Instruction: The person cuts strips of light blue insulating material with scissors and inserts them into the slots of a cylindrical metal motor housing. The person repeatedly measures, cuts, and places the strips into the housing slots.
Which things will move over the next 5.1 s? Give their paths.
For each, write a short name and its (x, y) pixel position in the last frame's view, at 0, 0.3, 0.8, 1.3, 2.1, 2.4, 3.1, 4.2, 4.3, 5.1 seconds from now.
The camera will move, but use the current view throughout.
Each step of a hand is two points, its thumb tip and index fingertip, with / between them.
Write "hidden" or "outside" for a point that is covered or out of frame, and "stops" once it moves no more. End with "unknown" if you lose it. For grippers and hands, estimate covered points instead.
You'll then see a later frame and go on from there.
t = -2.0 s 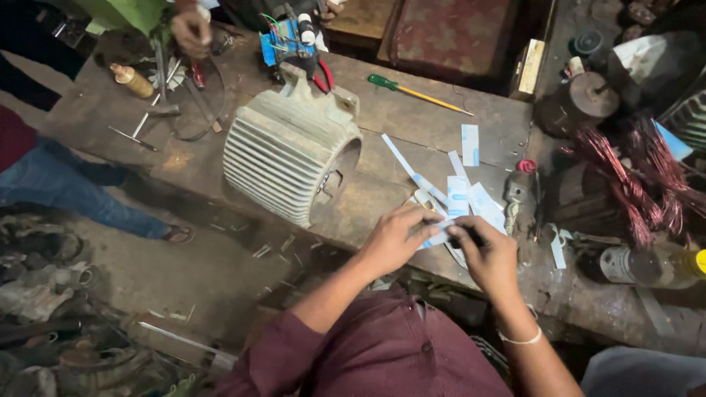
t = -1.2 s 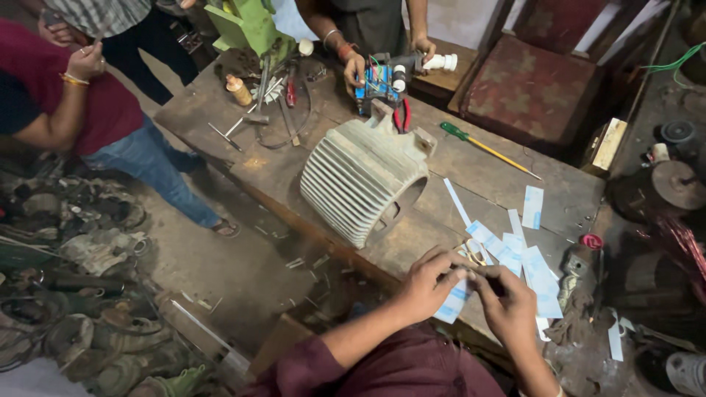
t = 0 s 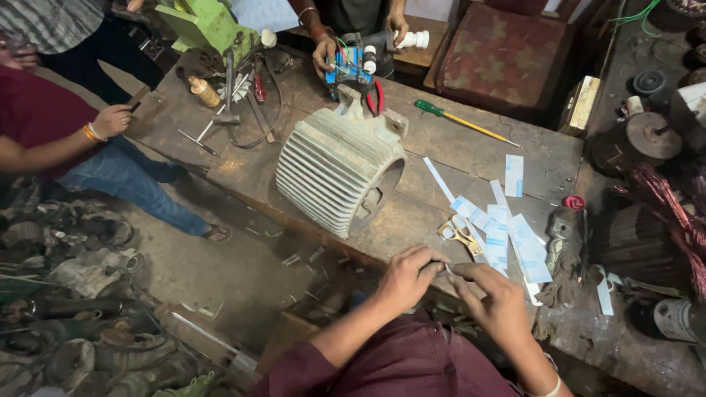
gold-handled scissors: (464, 238) (464, 238) (464, 238) (464, 238) (467, 230) (464, 246) (469, 255) (459, 245) (458, 249) (467, 258)
light blue insulation strip: (447, 270) (445, 271) (453, 284) (450, 291) (412, 237) (409, 240) (431, 252) (409, 239) (410, 239) (429, 239)
left hand: (438, 266)/(444, 260) (436, 265)/(441, 262) (445, 263)/(443, 261) (444, 263)/(443, 261) (429, 261)/(432, 253) (420, 269)/(428, 249) (435, 265)/(445, 258) (415, 270)/(426, 251) (416, 274)/(427, 253) (418, 235)/(422, 226)
right hand: (458, 284)/(459, 272) (454, 280)/(456, 271) (461, 271)/(463, 267) (458, 272)/(459, 264) (465, 234)/(469, 216) (450, 242)/(446, 231) (449, 248)/(451, 255) (449, 238)/(450, 233) (446, 242)/(452, 240) (431, 258)/(440, 226)

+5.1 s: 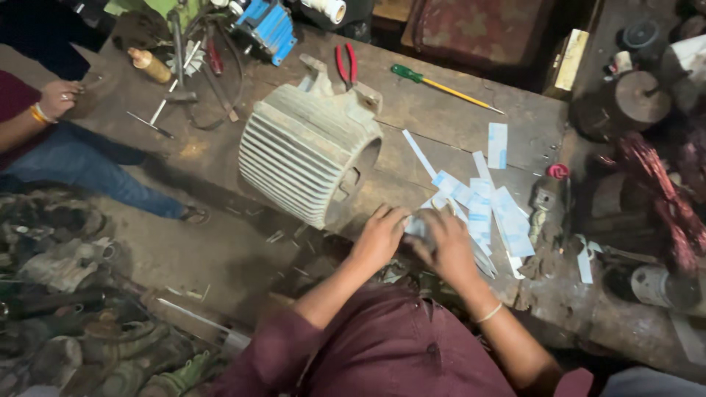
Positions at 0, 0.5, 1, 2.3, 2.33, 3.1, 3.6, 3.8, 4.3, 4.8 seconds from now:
light blue insulation strip: (415, 226) (361, 176) hidden hidden hidden hidden hidden hidden hidden hidden
light blue insulation strip: (452, 186) (452, 186) (452, 186) (452, 186) (452, 186) (452, 186) (444, 172) (445, 175) (335, 217) (336, 217)
left hand: (404, 223)/(408, 213) (334, 216)/(334, 206) (309, 210)/(309, 206) (258, 131)/(270, 139) (257, 133)/(270, 141) (256, 144)/(273, 144) (252, 141)/(271, 140) (251, 137)/(271, 138) (231, 173)/(250, 160) (227, 158)/(233, 159)
right hand: (417, 244)/(426, 212) (357, 184)/(364, 170) (341, 168)/(344, 152) (347, 178)/(348, 167) (348, 178)/(347, 166) (346, 182)/(341, 166) (452, 178)/(457, 166) (446, 183)/(459, 167) (323, 227)/(330, 206) (313, 223)/(320, 207)

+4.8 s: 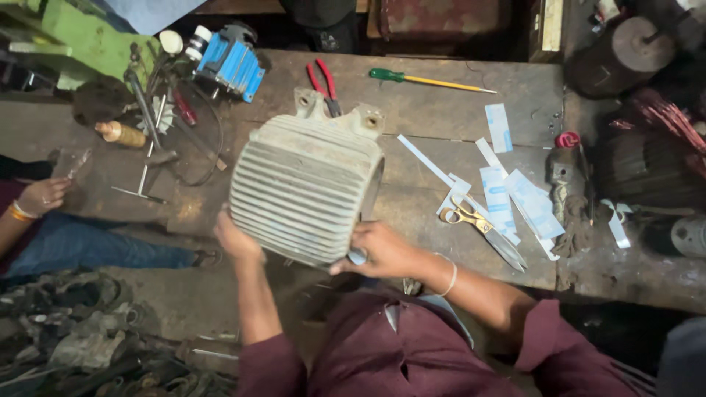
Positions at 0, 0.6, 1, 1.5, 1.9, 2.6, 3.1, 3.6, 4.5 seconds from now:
grey finned motor housing: (307, 187) (324, 152) (314, 149) (318, 177) (321, 173) stops
light blue insulation strip: (356, 257) (383, 183) (344, 198) (366, 219) (432, 196) (460, 262) (432, 290) (437, 299) (452, 288)
left hand: (224, 210)/(230, 205) (266, 116)/(261, 102) (254, 83)/(256, 107) (257, 127)/(253, 130) (325, 162)/(309, 151) (452, 266)/(451, 256) (428, 272)/(435, 266) (430, 284)/(425, 276) (439, 298)/(446, 270)
right hand: (335, 273)/(338, 251) (356, 182)/(357, 169) (320, 201)/(336, 185) (356, 220)/(369, 212) (424, 181)/(422, 174) (475, 279)/(471, 264) (452, 292)/(456, 282) (455, 281)/(453, 275) (472, 286)/(477, 271)

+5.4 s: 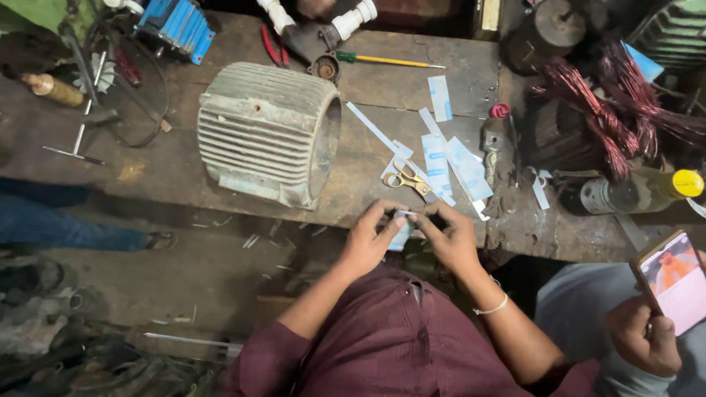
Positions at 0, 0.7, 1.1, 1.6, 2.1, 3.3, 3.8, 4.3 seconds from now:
gold-handled scissors: (418, 186) (418, 186) (417, 181) (426, 200) (433, 186) (429, 211) (430, 215) (416, 188)
light blue insulation strip: (399, 232) (397, 244) (368, 181) (373, 192) (375, 192) (375, 195) (375, 198) (398, 176)
left hand: (402, 219)/(402, 210) (403, 225)/(400, 221) (394, 201)/(396, 196) (388, 225)/(392, 206) (391, 218)/(396, 209) (386, 226)/(390, 205) (386, 233)/(393, 214) (378, 203)/(386, 189)
right hand: (413, 217)/(415, 214) (413, 228)/(412, 224) (418, 196)/(429, 175) (417, 202)/(410, 189) (424, 188)/(419, 178) (418, 209)/(414, 193) (417, 214)/(410, 200) (408, 201)/(417, 175)

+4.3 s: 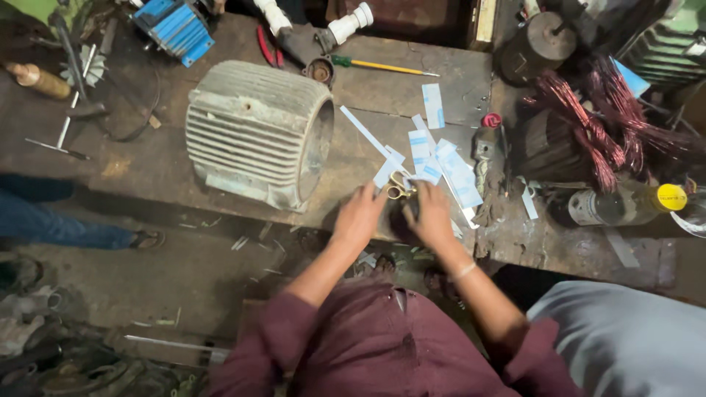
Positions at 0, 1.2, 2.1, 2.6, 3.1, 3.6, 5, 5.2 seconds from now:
grey finned motor housing: (259, 135) (259, 135) (259, 135) (260, 133) (258, 122) (261, 112) (276, 132) (276, 132)
gold-handled scissors: (413, 192) (426, 198) stops
light blue insulation strip: hidden hidden hidden hidden hidden (442, 135) (450, 165) (456, 168)
left hand: (374, 206)/(383, 192) (260, 224)/(257, 215) (190, 190)/(191, 184) (209, 146)/(220, 148) (217, 135)/(231, 135) (216, 130)/(234, 128) (300, 242)/(305, 235) (325, 243)/(330, 237)
right hand: (404, 206)/(414, 180) (309, 140)/(312, 120) (315, 146)/(313, 132) (318, 143)/(316, 134) (317, 145)/(307, 127) (317, 146)/(313, 126) (431, 181)/(429, 164) (442, 181)/(441, 160)

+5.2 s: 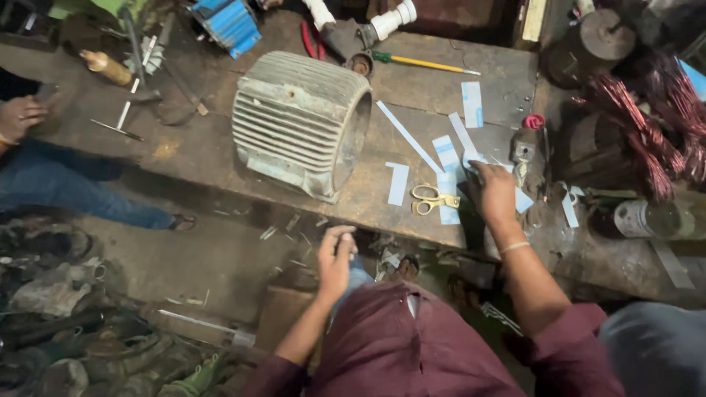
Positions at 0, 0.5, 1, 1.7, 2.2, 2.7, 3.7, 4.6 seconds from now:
gold-handled scissors: (447, 201) (447, 201) (447, 201) (447, 201) (447, 201) (447, 201) (447, 201) (461, 207)
light blue insulation strip: (485, 171) (407, 209) (426, 254) (408, 253) (400, 251) (401, 224) (408, 247) (399, 207)
light blue striped insulation piece: (474, 161) (445, 106) (478, 91) stops
left hand: (349, 237)/(354, 231) (411, 194)/(416, 186) (428, 233)/(428, 223) (416, 227)/(418, 218) (405, 230)/(402, 223) (395, 234)/(391, 208) (409, 234)/(410, 222) (414, 231)/(417, 224)
right hand: (470, 183)/(471, 162) (426, 246)/(429, 221) (445, 237)/(445, 222) (424, 232)/(431, 222) (416, 239)/(419, 232) (434, 229)/(439, 211) (425, 235)/(427, 229) (462, 212)/(456, 190)

